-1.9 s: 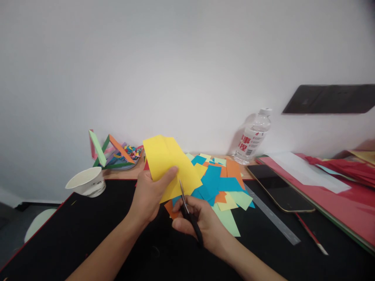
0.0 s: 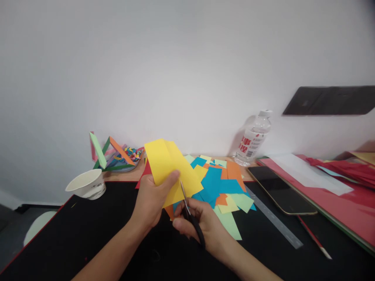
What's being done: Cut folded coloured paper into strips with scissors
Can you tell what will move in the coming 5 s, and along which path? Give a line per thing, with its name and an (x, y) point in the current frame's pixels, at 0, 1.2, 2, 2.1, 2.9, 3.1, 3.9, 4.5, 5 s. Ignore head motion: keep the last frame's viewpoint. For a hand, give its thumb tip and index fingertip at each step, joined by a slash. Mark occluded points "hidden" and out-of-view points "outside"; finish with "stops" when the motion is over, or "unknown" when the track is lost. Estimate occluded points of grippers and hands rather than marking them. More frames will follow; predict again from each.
yellow folded paper: (171, 169) (171, 168) (173, 178) (173, 178) (173, 178) (172, 179) (173, 179) (172, 180) (175, 181)
left hand: (181, 170)/(180, 168) (182, 170)/(180, 168) (177, 167)/(173, 165) (177, 166)/(173, 163) (176, 166)/(171, 163) (176, 166)/(172, 163) (177, 165)/(171, 163) (176, 166)/(170, 163) (180, 168)/(176, 168)
right hand: (170, 221)/(177, 219) (171, 217)/(179, 222) (170, 239)/(181, 224) (171, 239)/(179, 223) (169, 244)/(179, 224) (170, 242)/(179, 225) (170, 227)/(179, 227) (169, 224)/(180, 228) (171, 232)/(174, 219)

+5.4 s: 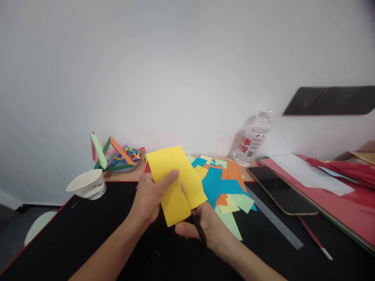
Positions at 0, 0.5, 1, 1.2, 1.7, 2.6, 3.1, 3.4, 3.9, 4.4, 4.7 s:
yellow folded paper: (176, 184) (177, 185) (178, 184) (178, 185) (177, 184) (178, 183) (179, 183) (178, 183) (176, 177) (175, 171) (181, 180)
black-handled scissors: (192, 215) (193, 216) (193, 215) (193, 215) (193, 215) (193, 217) (194, 217) (194, 216) (193, 214) (199, 212) (197, 212)
left hand: (182, 170)/(179, 169) (182, 170)/(180, 170) (183, 169)/(181, 169) (182, 169)/(180, 169) (182, 170)/(180, 169) (180, 172)/(180, 172) (181, 172)/(181, 172) (180, 171)/(180, 172) (175, 165)/(176, 168) (171, 159)/(182, 163) (180, 167)/(189, 192)
right hand: (174, 235)/(174, 212) (174, 228)/(171, 207) (172, 228)/(174, 205) (170, 233)/(175, 209) (170, 229)/(175, 212) (170, 221)/(174, 213) (170, 225)/(178, 215) (170, 225)/(177, 214) (169, 228)/(174, 214) (181, 207)/(185, 197) (175, 227)/(182, 208)

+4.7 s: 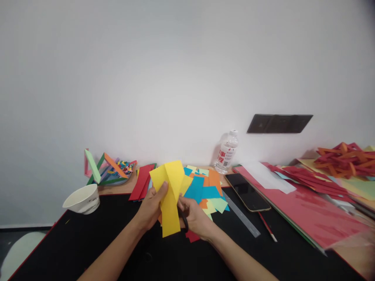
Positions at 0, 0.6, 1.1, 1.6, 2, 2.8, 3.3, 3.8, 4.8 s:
yellow folded paper: (171, 191) (162, 181) (175, 179) (170, 194) (172, 188) (159, 164) (159, 148) (156, 144) (173, 157)
black-handled scissors: (183, 216) (192, 194) (194, 191) (197, 187) (198, 186) (199, 188) (194, 167) (180, 183) (187, 193)
left hand: (170, 181)/(178, 201) (161, 183)/(163, 179) (157, 168)/(160, 165) (164, 201)/(163, 192) (174, 204)/(174, 192) (165, 167)/(163, 164) (167, 151)/(165, 146) (164, 143)/(161, 145) (181, 157)/(179, 160)
right hand: (167, 229)/(172, 215) (180, 194)/(187, 190) (188, 192)/(188, 182) (189, 190)/(187, 177) (184, 188)/(187, 177) (183, 189)/(187, 175) (178, 167)/(182, 160) (167, 194)/(171, 188) (173, 202)/(176, 195)

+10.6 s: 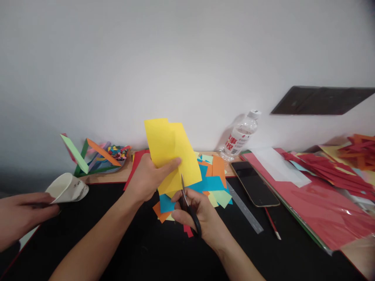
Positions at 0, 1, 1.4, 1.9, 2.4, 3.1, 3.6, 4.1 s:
yellow folded paper: (172, 155) (172, 155) (167, 161) (171, 163) (171, 165) (173, 163) (176, 169) (175, 169)
left hand: (183, 158)/(179, 157) (183, 158)/(179, 157) (176, 152)/(173, 151) (178, 158)/(174, 154) (179, 157)/(174, 155) (177, 158)/(173, 153) (182, 162)/(180, 157) (181, 163)/(179, 158)
right hand: (168, 220)/(175, 205) (168, 215)/(176, 209) (167, 219)/(176, 210) (167, 226)/(178, 212) (167, 224)/(173, 210) (165, 219)/(175, 210) (168, 223)/(176, 212) (168, 220)/(175, 218)

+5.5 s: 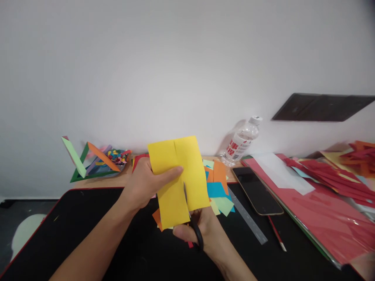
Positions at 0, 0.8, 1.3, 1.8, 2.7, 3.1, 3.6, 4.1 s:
yellow folded paper: (179, 181) (181, 182) (181, 182) (182, 183) (182, 182) (166, 170) (187, 185) (186, 186)
black-handled scissors: (192, 219) (192, 218) (192, 218) (192, 218) (193, 218) (207, 200) (223, 195) (224, 196)
left hand: (184, 168)/(181, 163) (185, 170)/(183, 165) (185, 169)/(183, 164) (186, 170)/(184, 167) (186, 172)/(184, 168) (172, 159)/(169, 154) (188, 177)/(185, 184) (183, 175)/(181, 180)
right hand: (171, 230)/(170, 202) (171, 227)/(167, 201) (170, 230)/(174, 216) (171, 225)/(170, 196) (172, 223)/(173, 214) (191, 198)/(193, 191) (202, 189)/(210, 183) (202, 189)/(210, 185)

